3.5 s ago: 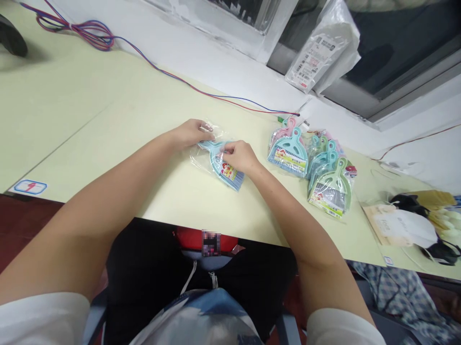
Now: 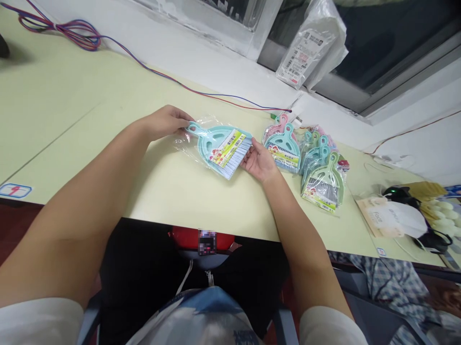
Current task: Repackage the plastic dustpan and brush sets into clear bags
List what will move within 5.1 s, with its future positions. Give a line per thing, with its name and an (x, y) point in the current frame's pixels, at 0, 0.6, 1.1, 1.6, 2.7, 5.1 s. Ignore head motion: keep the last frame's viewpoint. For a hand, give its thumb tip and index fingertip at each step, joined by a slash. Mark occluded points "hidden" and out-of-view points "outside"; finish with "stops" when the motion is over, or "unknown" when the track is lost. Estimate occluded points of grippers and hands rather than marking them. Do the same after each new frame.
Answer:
blue dustpan and brush set in clear bag: (220, 148) (219, 145) (218, 142) (215, 141) (210, 148) hidden
left hand: (195, 129)/(197, 128) (192, 126)/(194, 126) (191, 123)/(192, 124) (187, 122)/(190, 124) (186, 130)/(186, 129) (183, 92)/(187, 96)
right hand: (249, 137)/(242, 145) (244, 150)/(243, 148) (241, 147)/(240, 147) (242, 150)/(243, 150) (229, 159)/(233, 160) unknown

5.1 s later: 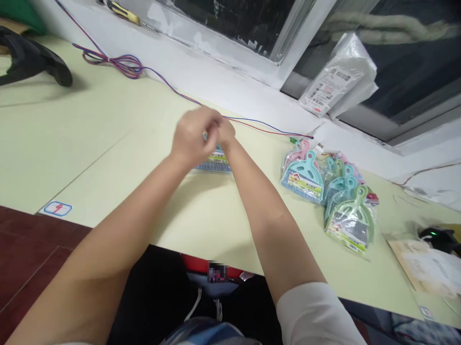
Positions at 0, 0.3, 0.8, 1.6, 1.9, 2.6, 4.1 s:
blue dustpan and brush set in clear bag: hidden (185, 127) (182, 115) (186, 107) stops
green dustpan: (352, 221) (352, 221) (352, 221) (352, 221) (352, 221) (348, 216) (280, 182)
green brush with grey bristles: (351, 223) (351, 223) (351, 223) (351, 223) (351, 223) (346, 218) (281, 182)
colourful paper label card: (346, 240) (346, 240) (346, 240) (346, 240) (346, 240) (340, 229) (266, 180)
clear plastic bag: (350, 224) (350, 224) (350, 224) (350, 224) (350, 224) (346, 218) (280, 182)
left hand: (218, 125)/(220, 127) (229, 152)/(234, 159) (204, 141)/(210, 141) (199, 140)/(190, 131) (243, 172)/(241, 164) (242, 173)/(242, 169) (255, 174)/(248, 169)

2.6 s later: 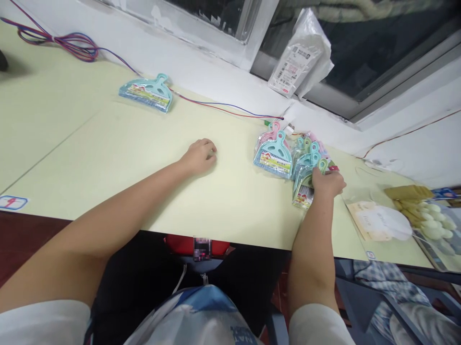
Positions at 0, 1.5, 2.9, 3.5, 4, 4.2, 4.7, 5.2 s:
green dustpan: (311, 188) (246, 161) (247, 156) (244, 152) (232, 146) (230, 143) (228, 141) (230, 156)
green brush with grey bristles: (310, 190) (248, 160) (248, 155) (244, 151) (234, 146) (230, 143) (229, 141) (232, 155)
colourful paper label card: (304, 199) (227, 158) (196, 139) (195, 143) stops
clear plastic bag: (310, 190) (247, 161) (245, 156) (242, 152) (234, 146) (232, 143) (233, 142) (237, 156)
left hand: (214, 157)/(216, 154) (224, 156)/(218, 152) (197, 130)/(200, 126) (222, 148)/(219, 146) (219, 144)/(212, 144) (214, 141)/(208, 140) (212, 139)/(206, 139) (218, 148)/(211, 149)
right hand: (315, 170)/(319, 172) (268, 144)/(269, 155) (277, 142)/(274, 152) (278, 141)/(272, 154) (251, 151)/(250, 154) (250, 154)/(249, 156) (251, 149)/(254, 154) (259, 147)/(256, 152)

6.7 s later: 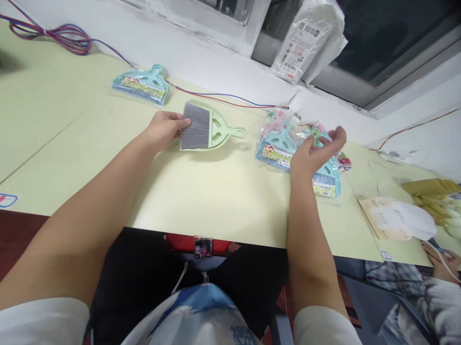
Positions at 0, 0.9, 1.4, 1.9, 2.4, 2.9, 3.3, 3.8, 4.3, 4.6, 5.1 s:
green dustpan: (207, 128) (208, 159) (208, 177) (207, 179) (207, 179) (206, 179) (206, 177) (220, 176) (238, 182) stops
green brush with grey bristles: (209, 127) (212, 158) (210, 170) (210, 170) (210, 169) (207, 163) (197, 154) (188, 141) (177, 128) (159, 135) (155, 140)
left hand: (196, 124)/(186, 124) (202, 125)/(199, 120) (216, 173)/(217, 169) (215, 171)/(215, 168) (216, 170)/(212, 169) (217, 164)/(215, 165) (205, 151)/(205, 150) (195, 136)/(194, 134) (185, 122)/(177, 120) (165, 129)/(151, 123) (177, 127)/(172, 118)
right hand: (308, 137)/(327, 122) (231, 169)/(229, 159) (226, 177)/(223, 166) (226, 177)/(222, 167) (227, 179)/(226, 175) (226, 178)/(226, 169) (232, 173)/(228, 163) (242, 158)/(243, 150) (248, 164)/(234, 158) (245, 162)/(233, 158) (243, 162)/(233, 158)

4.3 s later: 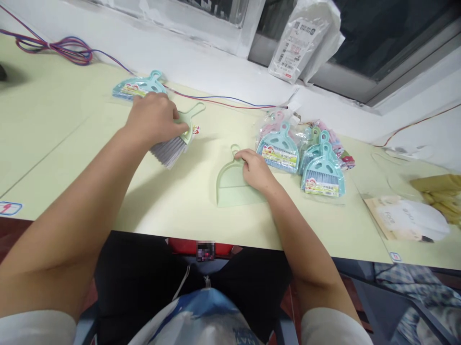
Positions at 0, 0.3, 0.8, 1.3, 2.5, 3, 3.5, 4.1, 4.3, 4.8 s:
green dustpan: (238, 184) (236, 182) (235, 183) (233, 182) (230, 179) (225, 172) (226, 168) (227, 169) (226, 169) (220, 166)
green brush with grey bristles: (175, 133) (158, 140) (154, 145) (164, 149) (176, 152) (177, 155) (177, 154) (172, 154) (169, 153) (159, 141)
colourful paper label card: (194, 131) (194, 131) (194, 131) (199, 141) (201, 147) stops
left hand: (183, 126)/(175, 125) (164, 135)/(150, 128) (175, 131)/(170, 123) (198, 147)/(192, 143) (178, 127)/(177, 124) (180, 139)/(184, 133) (177, 141)/(182, 136) (169, 144)/(174, 138) (165, 144)/(170, 138) (157, 128)/(161, 125)
right hand: (247, 166)/(233, 160) (244, 164)/(232, 161) (242, 164)/(232, 161) (239, 163)/(231, 160) (242, 161)/(235, 151) (246, 162)/(242, 152) (249, 156)/(242, 148) (247, 158)/(241, 149) (248, 160)/(240, 153) (240, 148)/(235, 143)

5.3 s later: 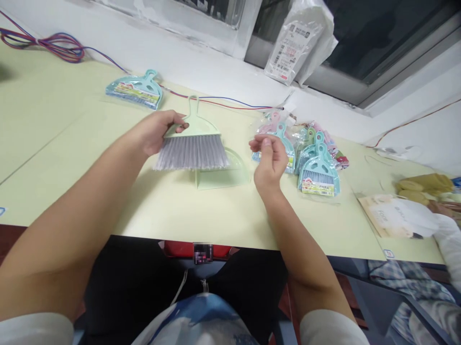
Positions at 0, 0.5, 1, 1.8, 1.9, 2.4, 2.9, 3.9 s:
green dustpan: (222, 172) (222, 172) (222, 172) (215, 160) (212, 156) (211, 156) (217, 165) (226, 173)
green brush with grey bristles: (182, 149) (217, 159) (237, 170) (243, 169) (242, 169) (242, 171) (239, 173) (228, 172)
right hand: (267, 142)/(251, 136) (237, 153)/(234, 151) (236, 159)/(241, 151) (241, 158)/(243, 151) (241, 158)/(242, 151) (240, 160)/(241, 154) (239, 162)/(238, 155) (225, 166)/(217, 161)

